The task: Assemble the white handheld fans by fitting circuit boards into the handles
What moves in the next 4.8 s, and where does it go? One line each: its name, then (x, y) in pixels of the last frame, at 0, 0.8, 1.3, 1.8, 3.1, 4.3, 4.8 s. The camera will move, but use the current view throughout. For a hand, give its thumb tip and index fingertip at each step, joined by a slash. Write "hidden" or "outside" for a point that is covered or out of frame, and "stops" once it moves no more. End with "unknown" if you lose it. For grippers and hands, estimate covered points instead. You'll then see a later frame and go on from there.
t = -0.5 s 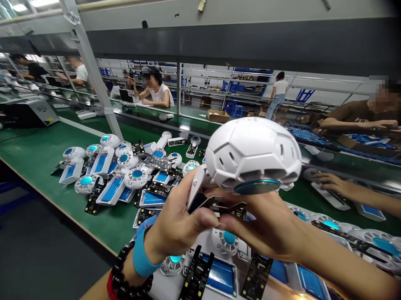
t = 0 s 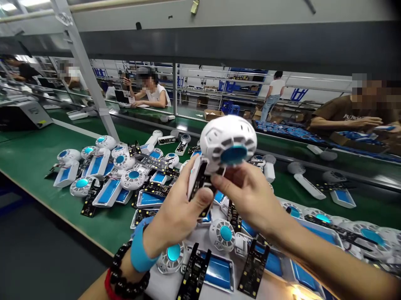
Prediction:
white handheld fan with blue hub: (216, 167) (156, 146) (208, 130) (144, 126) stops
white handheld fan with blue hub: (183, 144) (183, 144) (182, 141) hidden (191, 146) (205, 155) (202, 154)
left hand: (213, 184)/(212, 161) (169, 137)/(168, 138) (185, 134)/(180, 139) unknown
right hand: (209, 174)/(207, 171) (161, 168)/(166, 153) (197, 143)/(198, 146) (218, 151)/(223, 151) (205, 105)/(197, 115) (211, 152)/(214, 158) (205, 148)/(212, 153)

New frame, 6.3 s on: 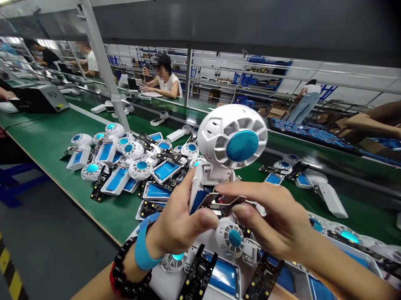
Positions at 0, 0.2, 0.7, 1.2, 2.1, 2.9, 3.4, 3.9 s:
white handheld fan with blue hub: (222, 165) (215, 161) (209, 154) (211, 144) (142, 106) (189, 135) (189, 135) hidden
white handheld fan with blue hub: hidden hidden hidden (190, 127) (190, 127) (178, 127) (180, 150) (187, 212)
white handheld fan with blue hub: hidden hidden hidden hidden (266, 150) (237, 151) (239, 165) (243, 187)
left hand: (217, 210)/(225, 169) (215, 205)/(222, 168) (213, 192)/(218, 164) (223, 188)/(211, 174) (146, 86)/(161, 113) (178, 129)/(176, 127) unknown
right hand: (229, 205)/(217, 197) (219, 200)/(208, 196) (210, 187)/(211, 173) (197, 142)/(202, 145) (154, 141)/(157, 121) (225, 135)/(228, 133) unknown

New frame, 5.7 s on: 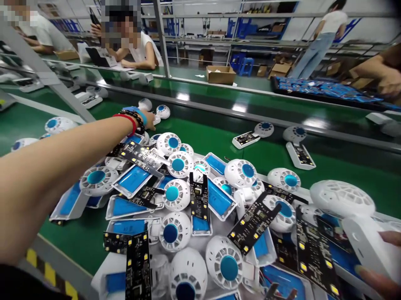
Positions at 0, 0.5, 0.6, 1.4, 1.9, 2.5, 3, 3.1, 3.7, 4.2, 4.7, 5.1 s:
white handheld fan with blue hub: (157, 116) (147, 113) (147, 98) hidden hidden hidden (210, 153) (208, 132) (248, 219) (228, 270) (184, 285) (211, 265)
left hand: (160, 126)/(158, 121) (160, 113)/(157, 113) (157, 95)/(146, 98) unknown

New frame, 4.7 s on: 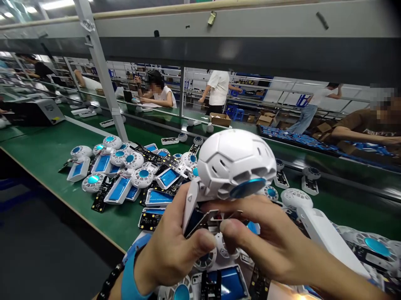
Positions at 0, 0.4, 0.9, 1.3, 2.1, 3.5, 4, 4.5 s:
white handheld fan with blue hub: (222, 187) (229, 192) (227, 190) (221, 179) (211, 164) (170, 149) (268, 163) (266, 176)
left hand: (212, 234)/(215, 185) (227, 236)/(226, 193) (216, 228)/(217, 183) (216, 208)/(209, 171) (220, 199)/(213, 182) (176, 141)/(183, 139) (195, 197)/(199, 184) (226, 180)/(230, 179)
right hand: (215, 224)/(195, 216) (224, 230)/(206, 223) (219, 223)/(210, 218) (213, 187)/(212, 181) (200, 170)/(204, 167) (185, 187)/(187, 186) (266, 167)/(271, 170) (297, 152)/(271, 146)

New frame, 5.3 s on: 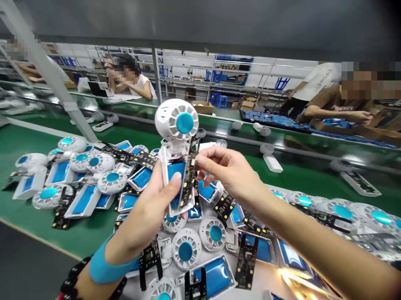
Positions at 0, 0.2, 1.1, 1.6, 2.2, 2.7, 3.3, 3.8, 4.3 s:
white handheld fan with blue hub: (178, 152) (182, 153) (186, 160) (185, 155) (183, 153) (179, 150) (205, 184) (203, 188) (188, 184)
right hand: (189, 157)/(197, 165) (190, 159)/(198, 160) (194, 158)/(202, 174) (194, 155)/(205, 174) (196, 159)/(202, 176) (193, 168)/(197, 185) (185, 233)/(169, 228) (188, 237)/(171, 224) (180, 223)/(172, 233)

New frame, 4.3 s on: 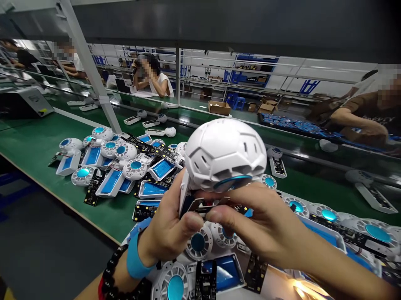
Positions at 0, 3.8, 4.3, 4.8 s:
white handheld fan with blue hub: hidden (196, 220) (230, 227) (222, 222)
right hand: (206, 210)/(199, 217) outside/(219, 240) (241, 245)/(240, 256) (231, 255)/(228, 262)

